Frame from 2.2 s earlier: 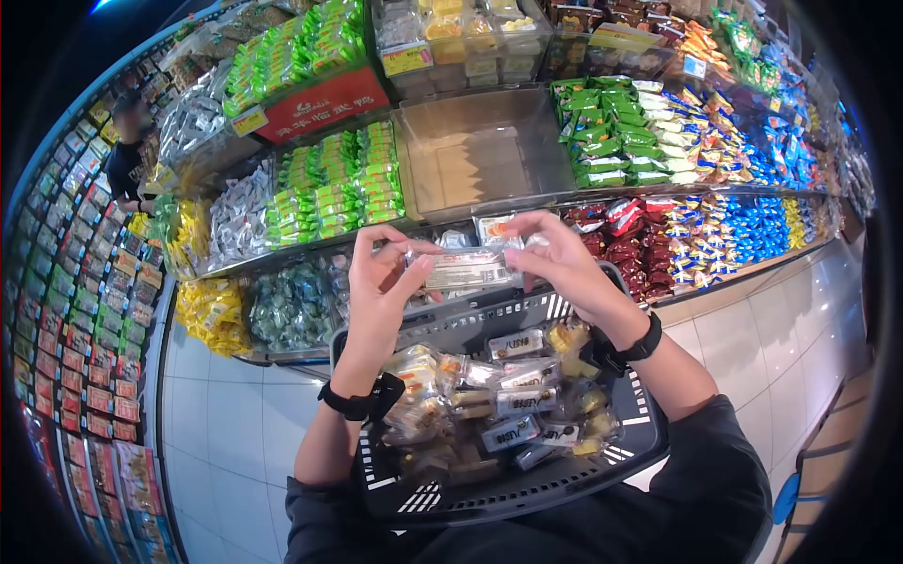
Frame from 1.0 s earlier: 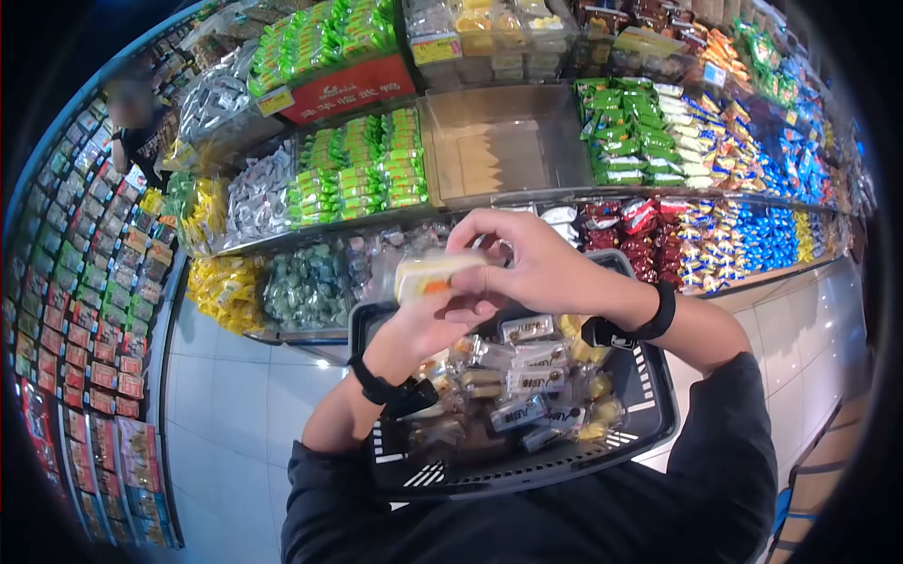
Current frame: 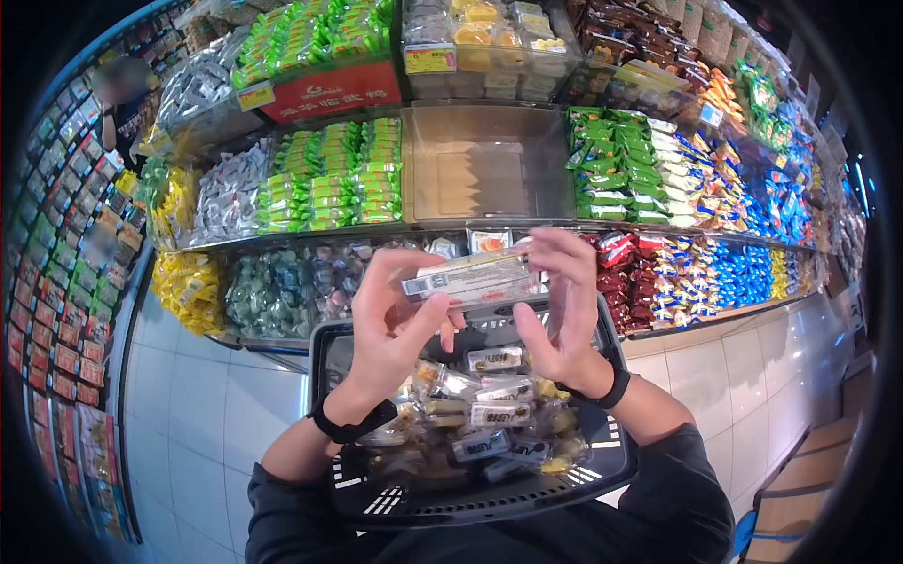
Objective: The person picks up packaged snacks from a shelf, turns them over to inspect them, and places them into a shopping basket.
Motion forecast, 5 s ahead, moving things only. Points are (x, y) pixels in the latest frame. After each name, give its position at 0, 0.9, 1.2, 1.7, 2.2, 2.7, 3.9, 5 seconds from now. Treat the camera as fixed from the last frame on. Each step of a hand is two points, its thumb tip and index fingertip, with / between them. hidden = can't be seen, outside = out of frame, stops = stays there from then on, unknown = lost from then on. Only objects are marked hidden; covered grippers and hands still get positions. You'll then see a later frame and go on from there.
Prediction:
clear-wrapped snack bar with orange label: (468, 278) (513, 346) (512, 347) (478, 287) (484, 299) (483, 296) (452, 199) hidden
left hand: (445, 294)/(437, 259) (496, 352)/(476, 278) (496, 350)/(478, 273) (436, 282)/(443, 256) (444, 281)/(447, 282) (443, 278)/(445, 278) (323, 486)/(317, 462) (324, 484)/(324, 468)
right hand: (517, 310)/(538, 249) (513, 316)/(490, 285) (511, 326)/(490, 292) (500, 315)/(484, 273) (517, 285)/(477, 304) (514, 277)/(487, 302) (456, 206)/(454, 199) (521, 212)/(524, 207)

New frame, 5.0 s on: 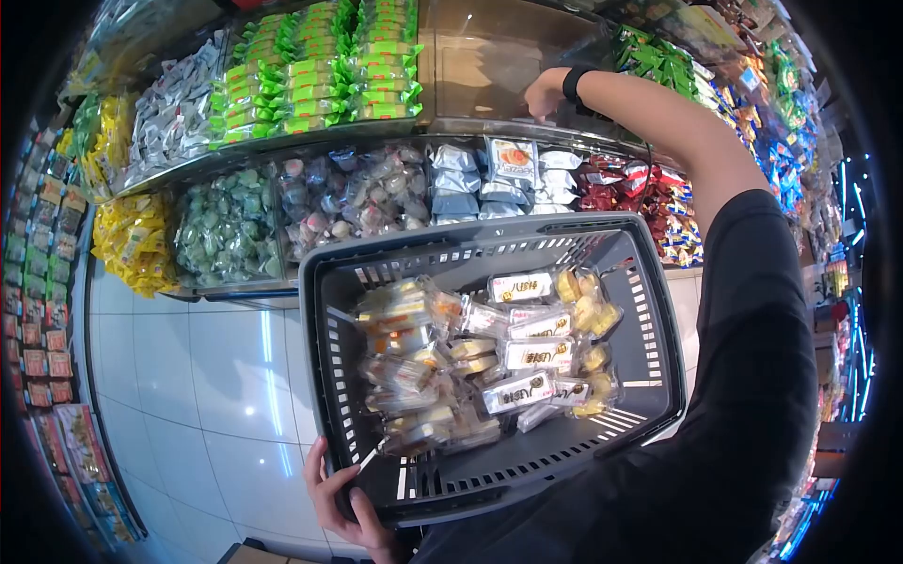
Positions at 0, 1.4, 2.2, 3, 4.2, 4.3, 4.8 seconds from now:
clear-wrapped snack bar with orange label: hidden hidden hidden (392, 363) (449, 436) (476, 408) (557, 459)
clear-wrapped snack bar with orange label: hidden hidden hidden (396, 386) (438, 476) (418, 489) (466, 496)
left hand: (359, 490)/(353, 469) (360, 491)/(354, 469) (361, 494)/(356, 469) (348, 524)/(390, 496) (429, 473)/(426, 413) (393, 482)/(413, 420) (487, 465)/(485, 429)
right hand: (542, 122)/(541, 118) (543, 129)/(532, 136) (556, 338)/(539, 305) (406, 384)/(399, 351) (495, 464)/(472, 425) (519, 438)/(500, 396) (542, 462)/(536, 429)

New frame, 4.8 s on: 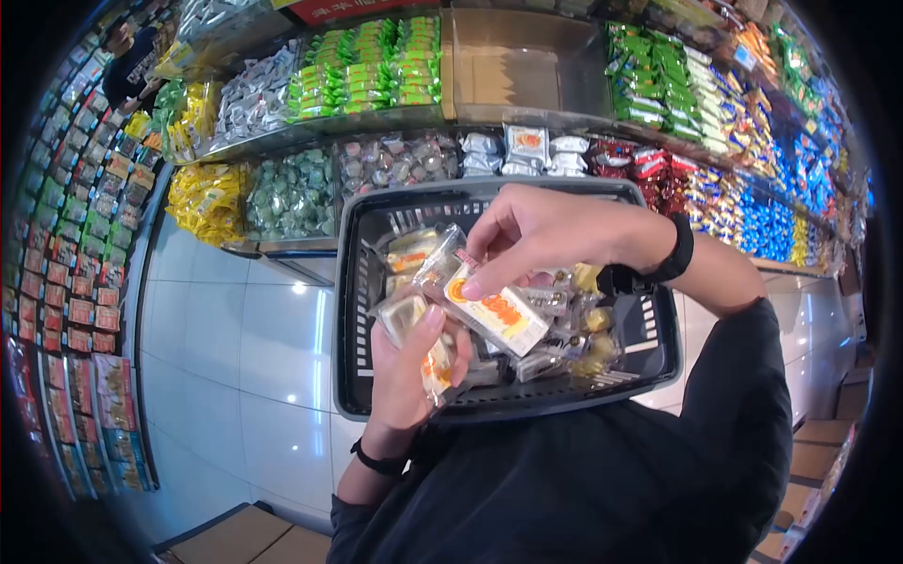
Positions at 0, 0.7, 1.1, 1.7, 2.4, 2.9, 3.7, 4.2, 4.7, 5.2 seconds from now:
clear-wrapped snack bar with orange label: (494, 310) (467, 267) (503, 306) (488, 306) (445, 312) (493, 312) (459, 363) (513, 68) (483, 83) (479, 99)
clear-wrapped snack bar with orange label: (420, 347) (412, 334) (442, 345) (431, 345) (406, 375) (413, 386) (479, 461) (345, 388) (325, 374) (331, 367)
left hand: (436, 308)/(445, 291) (365, 281)/(421, 265) (474, 308)/(458, 268) (459, 314)/(441, 276) (435, 336)/(371, 311) (453, 357)/(389, 329) (498, 392)/(498, 411) (343, 356)/(333, 354) (348, 366)/(346, 358) (361, 361)/(359, 354)
right hand: (470, 293)/(480, 285) (513, 287)/(488, 265) (533, 286)/(514, 273) (522, 295)/(514, 279) (515, 309)/(496, 279) (550, 294)/(538, 265) (464, 337)/(448, 336) (512, 72)/(513, 82) (489, 96)/(495, 89) (486, 114)/(487, 110)

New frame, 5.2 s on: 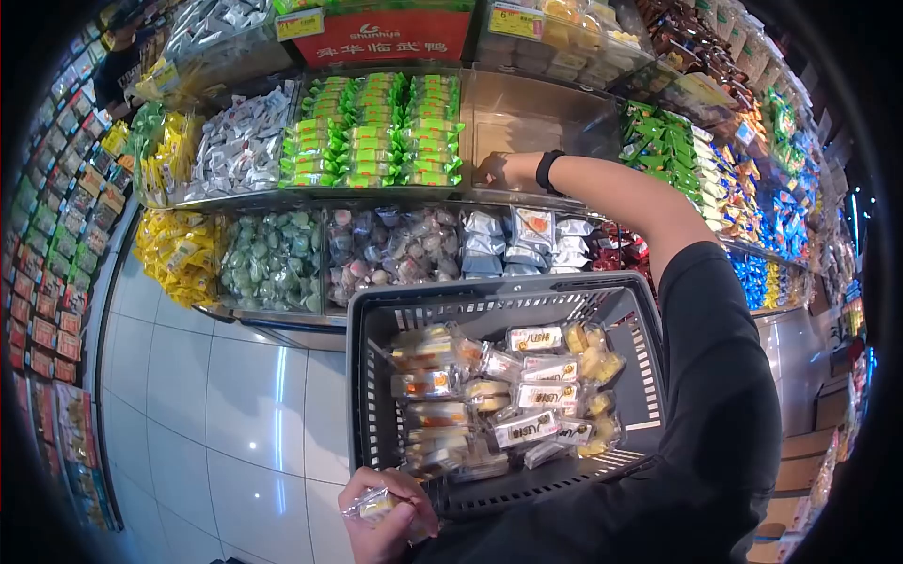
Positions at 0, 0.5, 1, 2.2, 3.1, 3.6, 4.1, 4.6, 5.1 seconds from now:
clear-wrapped snack bar with orange label: (374, 506) (382, 502) (396, 516) (511, 418) (496, 159) (495, 172) (499, 179) stops
left hand: (409, 501)/(400, 488) (332, 490)/(362, 458) (324, 523)/(337, 452) (511, 472)/(481, 434) (368, 490)/(360, 481) (365, 494)/(356, 483) (376, 485)/(371, 486) (389, 484)/(398, 482) (384, 490)/(393, 484)
right hand: (489, 189)/(488, 183) (520, 170)/(524, 170) (592, 348)/(583, 331) (553, 430)/(528, 419) (501, 168)/(491, 161) (492, 183)/(484, 174) (670, 202)/(656, 175) (548, 409)/(536, 358) (559, 401)/(552, 370)

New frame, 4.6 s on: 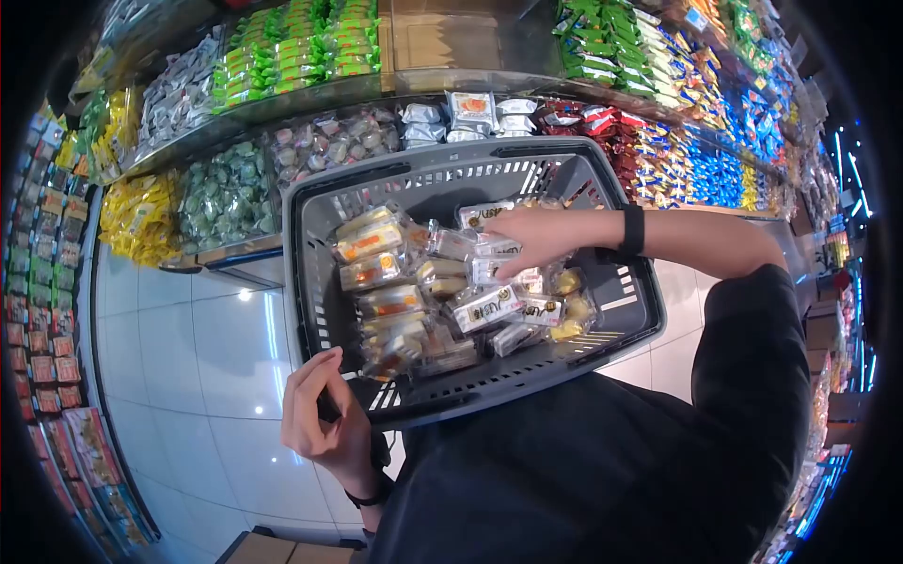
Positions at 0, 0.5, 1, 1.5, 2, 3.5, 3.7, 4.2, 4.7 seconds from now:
clear-wrapped snack bar with black lettering: (501, 268) (493, 258) (518, 118) (496, 45) (515, 57) outside (483, 43) (476, 80) (482, 75)
clear-wrapped snack bar with black lettering: hidden (493, 271) (495, 154) (454, 57) (433, 73) (381, 66) (380, 64) (374, 62) (389, 63)
left hand: (328, 368)/(331, 360) (324, 376)/(327, 363) (228, 300)/(192, 227) (460, 28)/(476, 39) (487, 78)/(454, 66) (391, 29)/(389, 41) (388, 28)/(388, 41) (399, 32)/(386, 45) (377, 26)/(396, 38)
right hand: (507, 282)/(487, 230) (519, 275)/(507, 242) (522, 174)/(506, 181) (491, 42)/(469, 51) (515, 55)/(510, 47) (502, 0)/outside (502, 51)/(497, 42) (486, 82)/(472, 77) (483, 57)/(476, 46)

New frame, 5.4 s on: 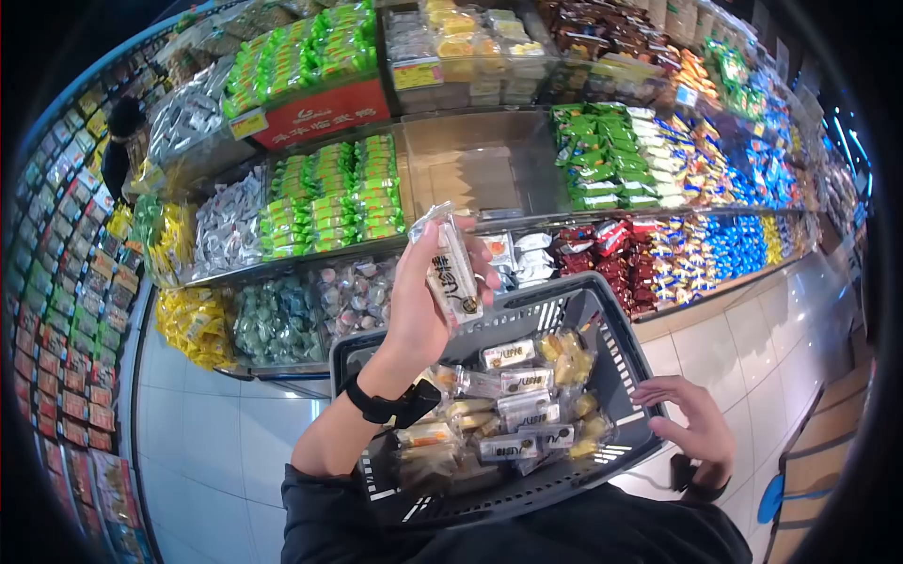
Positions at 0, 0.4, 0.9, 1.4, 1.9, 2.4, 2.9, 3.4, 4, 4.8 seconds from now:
clear-wrapped snack bar with black lettering: (451, 268) (489, 311) (530, 362) (546, 326) (544, 316) (519, 232) (490, 195) (493, 209) (493, 221) (493, 216)
left hand: (425, 224)/(467, 228) (462, 252)/(521, 280) (533, 302)/(564, 354) (544, 330)/(550, 334) (540, 339)/(533, 324) (497, 294)/(476, 252) (535, 343)/(542, 312) (540, 347)/(544, 327) (448, 209)/(453, 199) (464, 224)/(457, 212)
right hand: (648, 423)/(643, 382) (630, 405)/(635, 389) (622, 397)/(620, 375) (570, 289)/(577, 297) (575, 281)/(575, 280) (552, 231)/(537, 214) (496, 198)/(487, 188) (501, 209)/(499, 209) (494, 215)/(481, 213) (501, 213)/(478, 205)

